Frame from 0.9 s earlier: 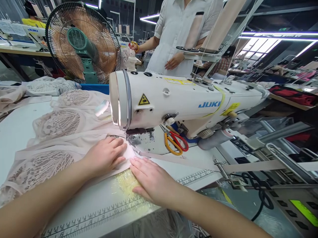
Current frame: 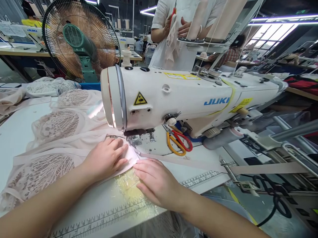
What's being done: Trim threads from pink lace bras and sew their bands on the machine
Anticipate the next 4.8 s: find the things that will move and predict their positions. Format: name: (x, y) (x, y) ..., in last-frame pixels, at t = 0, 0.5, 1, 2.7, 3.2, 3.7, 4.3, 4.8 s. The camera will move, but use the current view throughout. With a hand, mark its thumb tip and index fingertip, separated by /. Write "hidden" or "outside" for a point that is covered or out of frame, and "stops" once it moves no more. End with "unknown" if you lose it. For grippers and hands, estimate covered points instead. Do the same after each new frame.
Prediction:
pink lace bra: (62, 151) (62, 150) (62, 147) (66, 144) (65, 120) stops
pink lace bra: hidden hidden hidden hidden outside outside outside (48, 202)
left hand: (126, 158)/(127, 147) (126, 158)/(126, 147) (125, 154)/(125, 144) (68, 196)/(74, 180) outside outside/(115, 226) outside unknown
right hand: (138, 185)/(134, 176) (139, 183)/(135, 176) (136, 185)/(132, 170) (145, 224)/(134, 209) (159, 220)/(155, 203) (154, 203)/(155, 200) outside (105, 193)/(104, 177)

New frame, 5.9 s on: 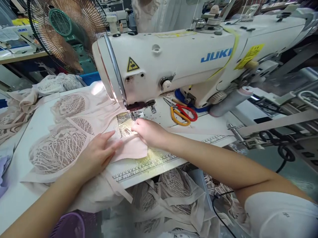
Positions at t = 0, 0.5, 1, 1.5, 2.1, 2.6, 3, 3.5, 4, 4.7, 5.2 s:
pink lace bra: (77, 159) (77, 154) (75, 150) (73, 146) (75, 144) (74, 144) (75, 143) (80, 139) (80, 135) (77, 141) (74, 140)
left hand: (114, 151)/(122, 143) (129, 149)/(129, 139) (135, 134)/(131, 125) (135, 134)/(133, 125) (135, 131)/(133, 126) (134, 133)/(134, 126) (135, 133)/(135, 124) (131, 140)/(138, 137) (126, 141)/(131, 135) (121, 135)/(130, 131) (120, 131)/(129, 127)
right hand: (139, 134)/(135, 133) (147, 159)/(145, 159) (148, 161)/(142, 152) (148, 163)/(144, 154) (148, 167)/(142, 156) (146, 166)/(142, 154) (147, 165)/(142, 154) (141, 160)/(138, 147) (141, 155)/(138, 146) (141, 156)/(138, 148) (141, 157)/(138, 149)

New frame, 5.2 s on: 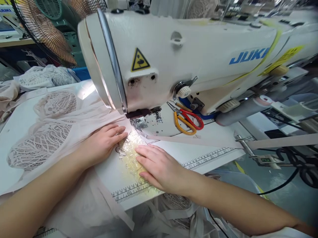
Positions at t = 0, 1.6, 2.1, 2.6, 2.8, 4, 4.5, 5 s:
pink lace bra: (57, 151) (67, 175) (66, 164) (63, 164) (63, 163) (65, 154) (59, 151) (54, 141)
right hand: (141, 173)/(137, 161) (137, 153)/(132, 153) (118, 174)/(115, 153) (132, 167)/(128, 152) (139, 170)/(134, 154) (136, 167)/(133, 143) (130, 163)/(131, 140) (130, 162)/(131, 141)

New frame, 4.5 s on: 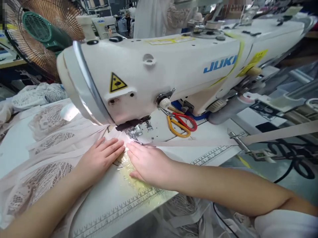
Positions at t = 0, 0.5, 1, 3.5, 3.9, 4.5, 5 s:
pink lace bra: (52, 172) (48, 162) hidden (48, 139) stops
pink lace bra: hidden hidden (173, 214) (61, 203) (55, 193) (55, 186) (51, 185)
left hand: (114, 157)/(125, 148) (111, 146)/(120, 139) unknown
right hand: (127, 174)/(127, 150) (127, 174)/(127, 151) (180, 209)/(175, 199) (128, 153)/(125, 154) (144, 178)/(141, 172) (146, 180)/(139, 169) (144, 189)/(138, 177)

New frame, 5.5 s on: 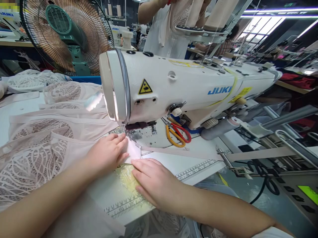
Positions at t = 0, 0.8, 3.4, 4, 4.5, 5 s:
pink lace bra: (47, 169) (66, 164) (50, 197) (57, 174) (51, 171) (55, 166)
left hand: (127, 152)/(127, 140) (120, 161)/(128, 154) unknown
right hand: (136, 187)/(132, 174) (134, 185)/(130, 175) (124, 180)/(121, 173) (111, 189)/(109, 168) (126, 190)/(122, 164) (135, 188)/(131, 163)

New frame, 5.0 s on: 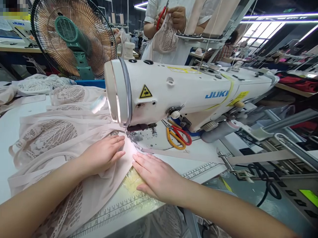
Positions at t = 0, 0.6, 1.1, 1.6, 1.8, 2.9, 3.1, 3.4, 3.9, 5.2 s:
pink lace bra: (62, 164) (67, 158) (67, 151) (60, 156) (54, 155) (37, 145) stops
pink lace bra: hidden hidden hidden (161, 227) (165, 225) outside outside outside (55, 179) (57, 167)
left hand: (125, 152)/(126, 143) (119, 171)/(129, 162) (113, 153)/(123, 146) (80, 204)/(78, 198) (75, 196)/(71, 184) outside/(153, 230) outside outside outside (126, 152)/(126, 142)
right hand: (136, 189)/(132, 164) (128, 178)/(128, 153) (126, 180)/(128, 155) (171, 217)/(168, 210) (162, 202)/(158, 193) outside outside outside/(167, 215) (121, 150)/(117, 151) (138, 178)/(135, 174)

